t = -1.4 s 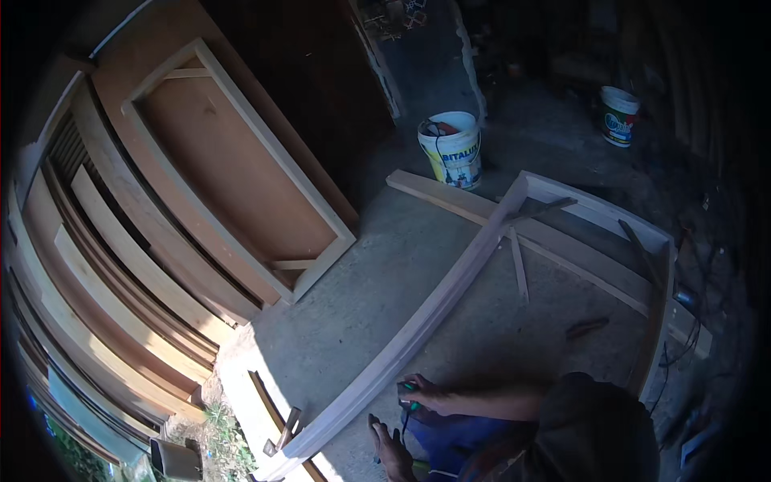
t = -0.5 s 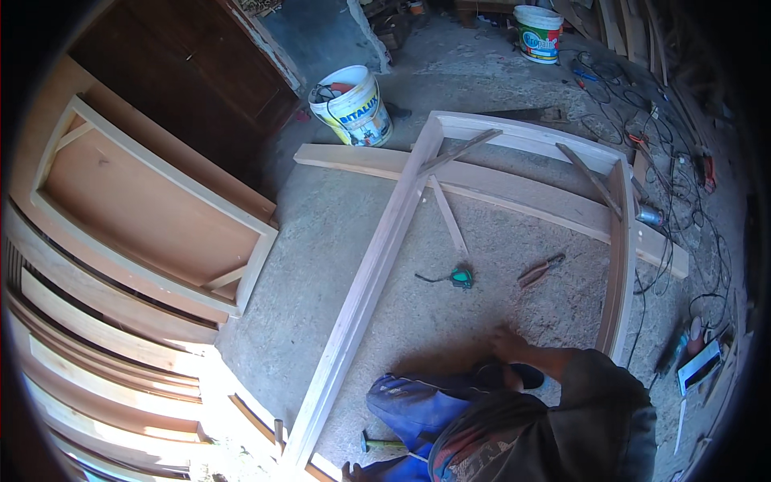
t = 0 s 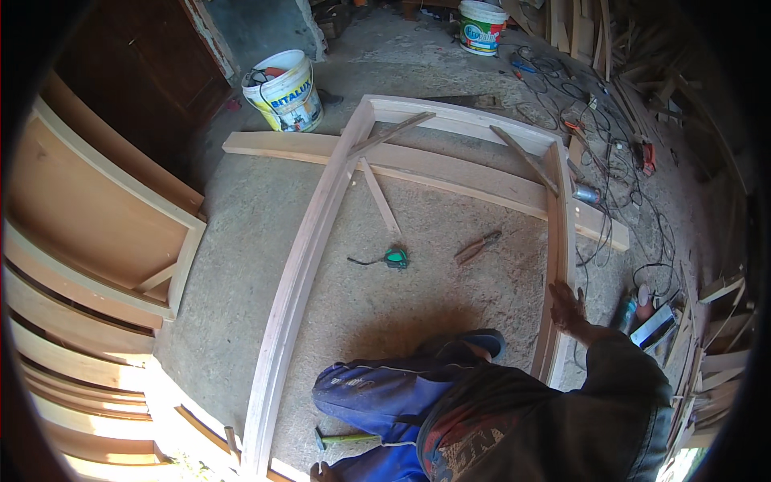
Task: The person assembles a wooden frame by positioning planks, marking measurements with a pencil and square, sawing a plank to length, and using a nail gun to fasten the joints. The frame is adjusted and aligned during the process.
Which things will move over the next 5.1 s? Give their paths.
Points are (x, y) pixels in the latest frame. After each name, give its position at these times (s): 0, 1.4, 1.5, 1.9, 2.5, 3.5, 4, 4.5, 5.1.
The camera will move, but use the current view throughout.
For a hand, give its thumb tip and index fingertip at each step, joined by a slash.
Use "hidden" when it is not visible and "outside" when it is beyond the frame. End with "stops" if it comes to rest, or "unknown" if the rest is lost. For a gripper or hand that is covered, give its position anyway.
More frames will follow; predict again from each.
wooden door frame with corner braces: (464, 119) (464, 119) (464, 119) (464, 119) (464, 119) (464, 119) (540, 364) (482, 61) (492, 14)
left hand: (324, 463)/(316, 464) (458, 447)/(456, 440) (461, 456)/(458, 449) (445, 479)/(436, 468) outside outside outside outside outside
right hand: (553, 313)/(552, 285) (538, 322)/(540, 315) (537, 325)/(540, 318) (582, 441)/(580, 436) (627, 458)/(623, 457) (566, 363)/(554, 376) (529, 376)/(523, 370) (573, 365)/(553, 374) (598, 319)/(540, 336)

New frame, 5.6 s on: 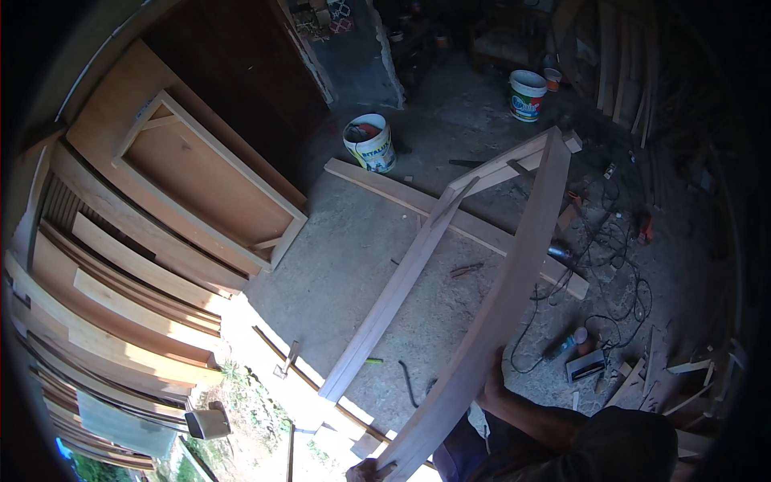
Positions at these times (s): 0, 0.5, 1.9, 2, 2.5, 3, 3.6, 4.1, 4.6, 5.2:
wooden door frame with corner braces: (506, 165) (521, 182) (464, 138) (458, 140) (439, 153) (431, 159) (428, 163) (440, 183) (450, 186) (461, 191)
left hand: (394, 464)/(378, 467) (353, 476)/(351, 477) (272, 277)/(274, 288) (267, 275)/(270, 287) (259, 271)/(265, 286) (255, 269)/(255, 284) (271, 275)/(269, 290) (297, 291)/(298, 303) (318, 276)/(318, 287) (356, 235)/(348, 235)
right hand: (502, 347)/(471, 344) (496, 372)/(458, 378) (530, 330)/(525, 334) (531, 338)/(528, 343) (463, 351)/(460, 353) (427, 334)/(453, 341) (438, 330)/(457, 332) (476, 339)/(493, 337) (485, 347)/(509, 350) (472, 319)/(488, 321)

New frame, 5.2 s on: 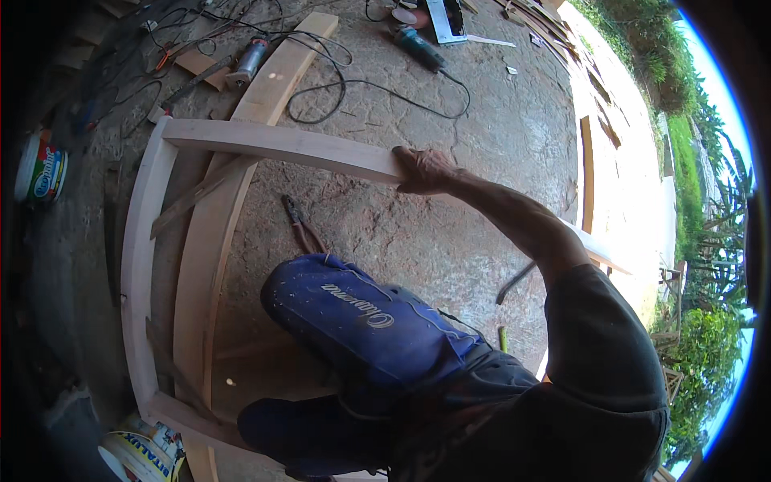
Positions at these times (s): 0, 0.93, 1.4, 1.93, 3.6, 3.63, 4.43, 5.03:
wooden door frame with corner braces: (137, 265) (124, 253) stops
left hand: (289, 445)/(291, 451) (262, 363)/(244, 370) (255, 356)/(236, 362) (268, 420)/(264, 436) (297, 432)/(295, 446) (296, 434)/(293, 448) (163, 347)/(149, 352) (135, 260)/(140, 271)
right hand: (401, 190)/(398, 156) (449, 374)/(468, 361) (438, 367)/(461, 360) (449, 362)/(457, 357) (315, 211)/(299, 200) (309, 220)/(292, 209) (364, 227)/(357, 225) (154, 149)/(151, 147)

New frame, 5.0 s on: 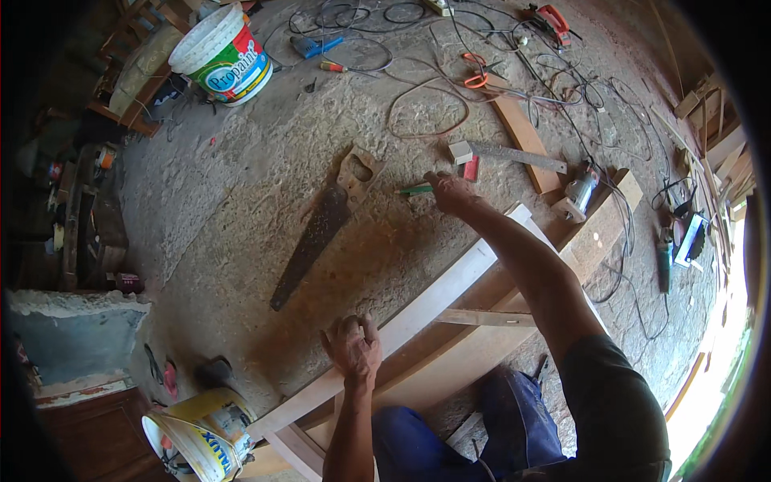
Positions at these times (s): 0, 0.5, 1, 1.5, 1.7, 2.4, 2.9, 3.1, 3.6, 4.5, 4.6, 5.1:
green pencil: (417, 189) (450, 203) (488, 221) (531, 243) (532, 257) (601, 251) (600, 255) (599, 254) (526, 215) (546, 327) (522, 322) (285, 370)
steel try square with red handle: (506, 154) (506, 154) (492, 161) (510, 207) (506, 222) (526, 242) (525, 243) (526, 243) (502, 223) (421, 205) (335, 181) (257, 422)
left hand: (368, 316)/(362, 325) (361, 328)/(358, 333) (356, 320)/(354, 330) (458, 233)/(429, 206) (473, 227)/(450, 206) (472, 224)/(451, 206) (469, 225)/(452, 204) (469, 225)/(453, 204) (475, 224)/(458, 202) (412, 223)/(400, 234) (381, 241)/(392, 260) (288, 390)/(299, 374)
right hand: (437, 190)/(430, 181) (463, 146)/(460, 134) (523, 161)/(518, 155) (531, 248)/(536, 234) (534, 264)/(536, 246) (594, 268)/(601, 250) (590, 272)/(602, 257) (590, 270)/(599, 255) (539, 245)/(530, 216) (547, 360)/(541, 331) (519, 360)/(512, 334) (302, 396)/(291, 380)

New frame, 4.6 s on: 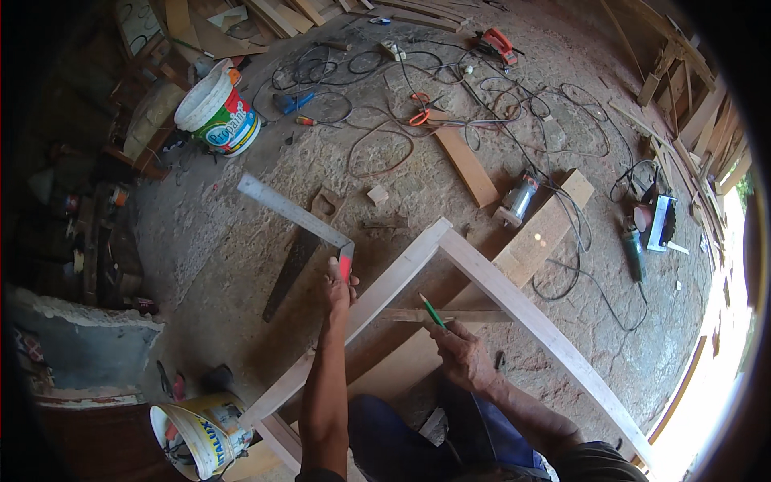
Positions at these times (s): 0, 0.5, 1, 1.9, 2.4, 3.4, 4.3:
green pencil: (432, 312) (243, 377) (243, 378) hidden hidden (224, 419) hidden
steel try square with red handle: (301, 217) (239, 413) (277, 433) (285, 436) (286, 434) (289, 437) (272, 440)
left hand: (337, 261)/(349, 277) (266, 378)/(277, 367) (261, 387)/(252, 383) (260, 378)/(249, 379) (259, 377)/(249, 378) (271, 373)/(257, 368) (267, 382)/(248, 379)
right hand: (440, 347)/(425, 322) (275, 382)/(269, 370) (267, 369)/(267, 367) (265, 374)/(262, 370) (265, 371)/(263, 367) (234, 405)/(242, 400) (242, 385)/(245, 382)

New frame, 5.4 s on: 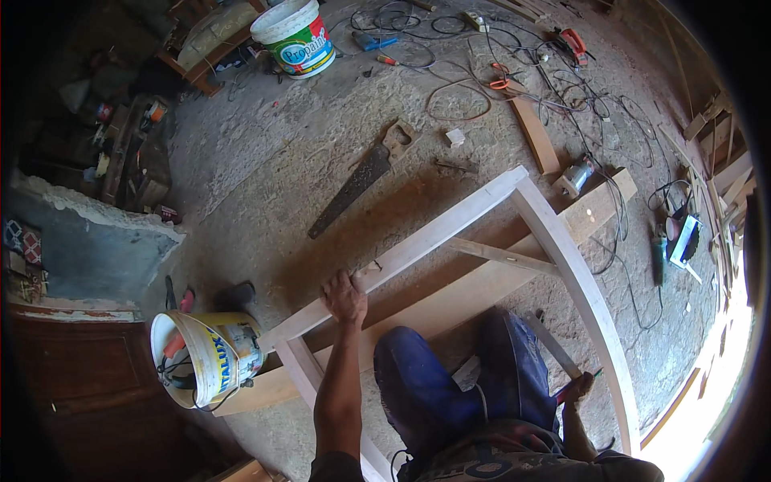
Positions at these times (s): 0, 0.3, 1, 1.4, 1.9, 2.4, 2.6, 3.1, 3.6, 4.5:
wooden door frame with corner braces: (398, 257) (408, 251) (430, 255) (428, 252) (445, 238) (436, 245) (439, 249) (432, 243) (431, 243) (397, 237)
green pencil: (594, 375) (589, 358) (572, 309) stops
hand saw with wooden handle: (364, 177) (364, 177) (364, 177) (364, 177) (364, 177) (364, 177) (364, 177) (364, 177) (364, 177) (327, 222)
small square wood block: (455, 137) (455, 137) (455, 137) (455, 137) (455, 137) (488, 135) (502, 134) (539, 134) hidden hidden
short dark wood scrap: (455, 166) (455, 166) (455, 166) (455, 166) (455, 166) (455, 166) (455, 166) (549, 132) hidden hidden
left hand: (355, 275)/(342, 273) (379, 239)/(375, 242) (422, 237)/(417, 252) (411, 244)/(404, 257) (406, 201)/(397, 207) (443, 173)/(460, 159) (434, 179)/(442, 173) (541, 129)/(535, 138) (453, 141)/(454, 144) (421, 139)/(424, 150)
right hand: (578, 376)/(584, 371) (551, 362)/(556, 349) (529, 207)/(534, 214) (524, 205)/(528, 211) (519, 211)/(520, 213) (534, 210)/(531, 219) (535, 214)/(532, 223) (522, 209)/(520, 219) (529, 206)/(529, 216) (466, 119)/(483, 113)

